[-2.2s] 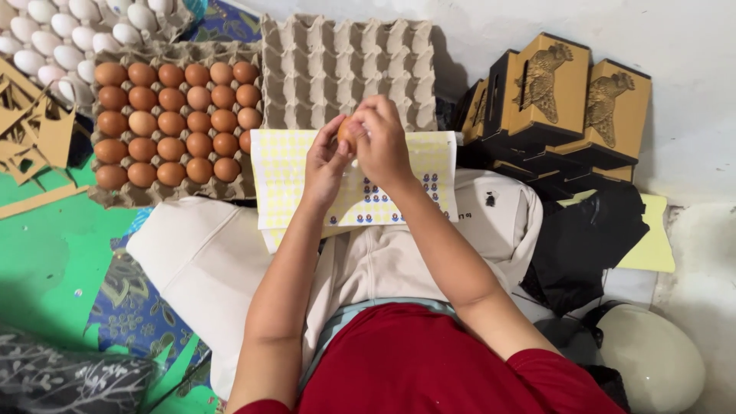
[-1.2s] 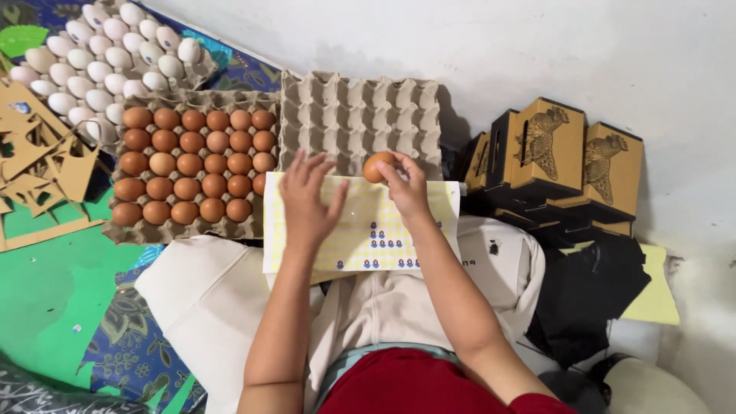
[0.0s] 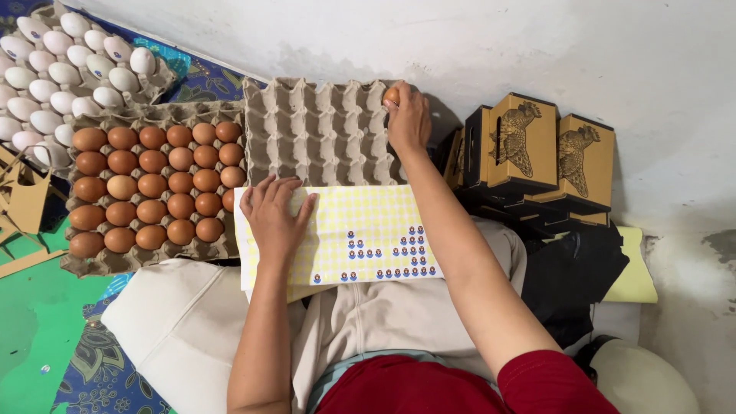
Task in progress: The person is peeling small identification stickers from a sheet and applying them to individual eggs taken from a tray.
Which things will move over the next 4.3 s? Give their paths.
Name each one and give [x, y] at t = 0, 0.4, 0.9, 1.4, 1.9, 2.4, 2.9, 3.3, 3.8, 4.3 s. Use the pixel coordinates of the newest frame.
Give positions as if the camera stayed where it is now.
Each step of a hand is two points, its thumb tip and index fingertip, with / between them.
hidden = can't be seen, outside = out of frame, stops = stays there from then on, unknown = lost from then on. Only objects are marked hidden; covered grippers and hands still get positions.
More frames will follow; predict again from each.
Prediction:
yellow and white sticker sheets: [339, 236] [339, 235] [341, 235] [340, 235] [331, 226] stops
small white tissue wad: hidden hidden hidden [408, 92] [389, 177] [369, 198] [350, 218] [346, 216] hidden hidden
left hand: [316, 196]/[302, 184] [314, 194]/[300, 182] [314, 194]/[300, 182] [314, 194]/[298, 183] [298, 186]/[284, 180] [329, 209]/[323, 206] [327, 203]/[324, 201] stops
right hand: [385, 103]/[396, 90] [388, 100]/[394, 88] [388, 101]/[395, 90] [399, 92]/[412, 76] [370, 186]/[366, 171] [343, 219]/[343, 201] [342, 219]/[340, 213] [343, 217]/[340, 211] stops

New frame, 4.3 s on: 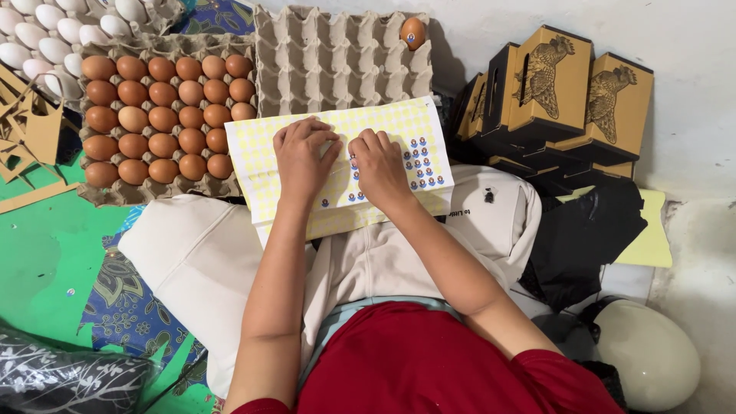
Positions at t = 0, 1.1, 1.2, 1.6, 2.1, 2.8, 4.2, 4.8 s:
brown egg: [220, 166] [220, 166] [212, 166] [187, 169] [160, 168] [329, 154] [358, 161] [345, 151]
small white tissue wad: hidden [356, 138] [358, 135] [370, 131] [381, 127] [383, 134] [357, 142] [347, 141]
small blue sticker: [353, 156] [328, 144] [327, 142] [337, 137] [352, 126] [351, 131] hidden hidden
left hand: [340, 144]/[337, 140] [290, 119]/[297, 127] [212, 117]/[225, 108] [235, 169]/[191, 170] [208, 156]/[181, 158] [318, 128]/[340, 115] [342, 139]/[367, 142] [327, 133]/[351, 126]
right hand: [356, 155]/[353, 154] [343, 137]/[346, 139] [344, 135]/[346, 137] [358, 130]/[360, 133] [367, 124]/[367, 128] [363, 128]/[364, 135] [362, 140]/[350, 136] [345, 140]/[340, 133]

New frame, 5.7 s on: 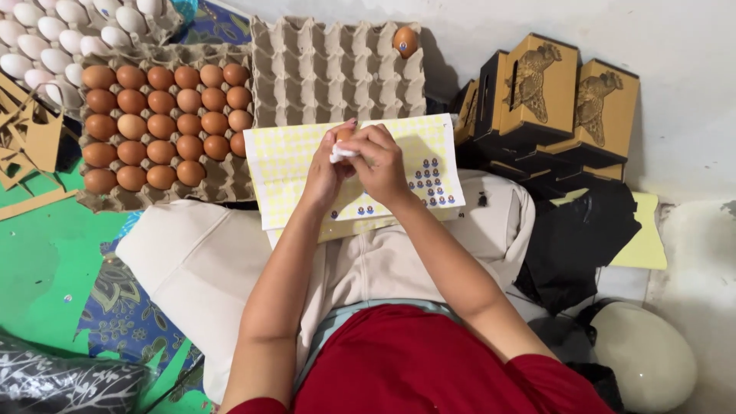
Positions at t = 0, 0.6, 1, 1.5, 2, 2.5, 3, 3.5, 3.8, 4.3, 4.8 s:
small white tissue wad: [340, 153] [361, 130] [349, 138] [380, 132] [375, 124] [373, 137] [375, 145] [373, 145] [374, 138] [369, 133] [363, 142]
small blue sticker: hidden [352, 119] [352, 121] [347, 116] [348, 116] [359, 116] [346, 146] [348, 148] [348, 148] [347, 145] hidden
left hand: [328, 133]/[352, 123] [328, 134]/[351, 132] [326, 133]/[352, 124] [317, 134]/[341, 131] [319, 135]/[343, 131] [321, 132]/[346, 127] [331, 145]/[348, 126] [346, 154]/[352, 129] [346, 152]/[352, 130] [338, 153]/[350, 127] [345, 152]/[350, 123]
right hand: [346, 143]/[344, 141] [355, 126]/[358, 125] [344, 138]/[345, 132] [381, 112]/[371, 105] [352, 115]/[354, 113] [364, 115]/[361, 119] [350, 146]/[353, 149] [352, 147]/[356, 148] [349, 141]/[353, 137] [370, 137]/[365, 123] [359, 144]/[355, 139]

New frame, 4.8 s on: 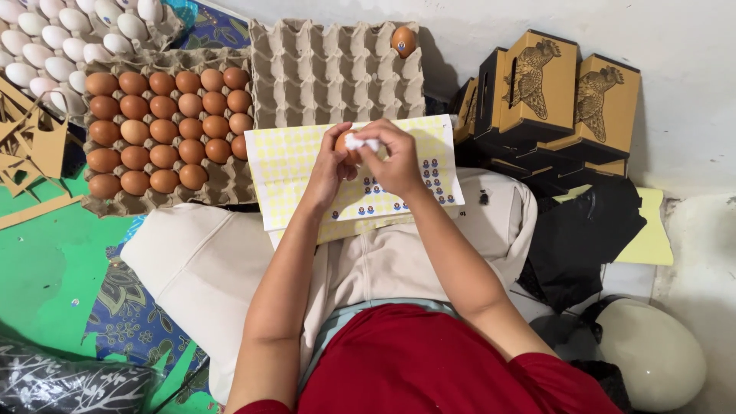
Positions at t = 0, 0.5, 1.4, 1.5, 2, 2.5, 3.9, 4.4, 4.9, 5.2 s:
small white tissue wad: [361, 143] [364, 139] [367, 134] [374, 130] [363, 144] [359, 139] [375, 128] [372, 130] [357, 144] [373, 132]
right hand: [357, 145]/[352, 140] [364, 140]/[356, 136] [369, 134]/[360, 132] [375, 129]/[368, 127] [365, 144]/[356, 143] [367, 142]/[359, 138] [374, 129]/[367, 124] [375, 131]/[367, 127] [360, 146]/[351, 142] [377, 132]/[369, 128]

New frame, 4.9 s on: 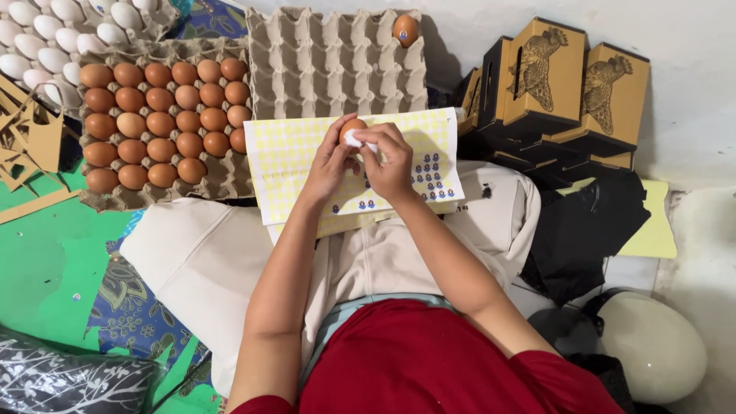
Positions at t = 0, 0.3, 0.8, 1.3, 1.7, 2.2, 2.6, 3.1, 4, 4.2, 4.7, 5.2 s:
brown egg: [354, 132] [355, 134] [355, 134] [354, 138] [353, 139] [353, 137] [353, 136] [353, 134] [354, 130] [357, 124] [385, 12] [376, 24]
small white tissue wad: [358, 139] [373, 126] [359, 139] [369, 125] [368, 129] [372, 125] [372, 129] [354, 140] [373, 128] [378, 119] [406, 15] hidden
right hand: [361, 141]/[351, 137] [377, 126]/[370, 122] [361, 139]/[353, 133] [370, 128]/[363, 120] [370, 131]/[363, 124] [375, 125]/[366, 118] [375, 130]/[366, 124] [357, 142]/[349, 138] [343, 141]/[361, 126] [349, 132]/[365, 118] [381, 18]/outside [362, 38]/[380, 18]

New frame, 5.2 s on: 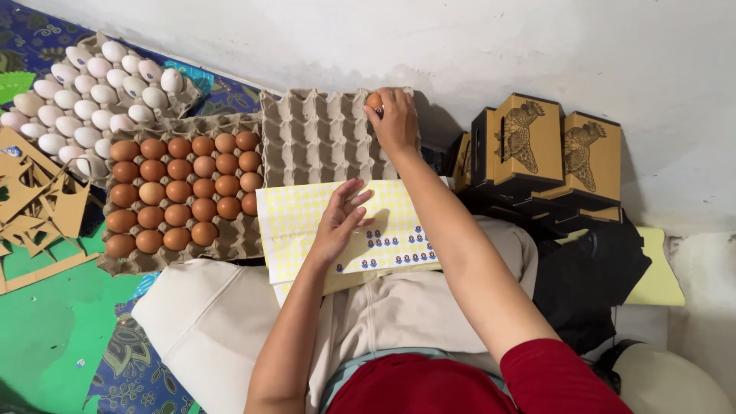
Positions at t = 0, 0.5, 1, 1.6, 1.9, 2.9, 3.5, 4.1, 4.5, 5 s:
yellow and white sticker sheets: [358, 229] [358, 229] [358, 229] [358, 229] [350, 227] [367, 181] [356, 167] [353, 167] [354, 181] [343, 161]
small white tissue wad: hidden hidden hidden hidden [426, 178] [448, 194] hidden hidden [459, 169] hidden
left hand: [365, 208]/[357, 179] [365, 208]/[358, 178] [362, 206]/[357, 179] [354, 201]/[350, 176] [354, 209]/[350, 183] [335, 202]/[308, 194] [357, 201]/[350, 200] [351, 207]/[353, 199] [347, 224]/[356, 200] [338, 214]/[322, 199]
right hand: [364, 111]/[379, 95] [365, 108]/[381, 96] [367, 107]/[380, 99] [378, 185]/[388, 164] [410, 190]/[412, 179] [446, 192]/[430, 191] [408, 217]/[401, 211] [425, 149]/[453, 120] [432, 183]/[437, 171] [438, 221]/[425, 208]

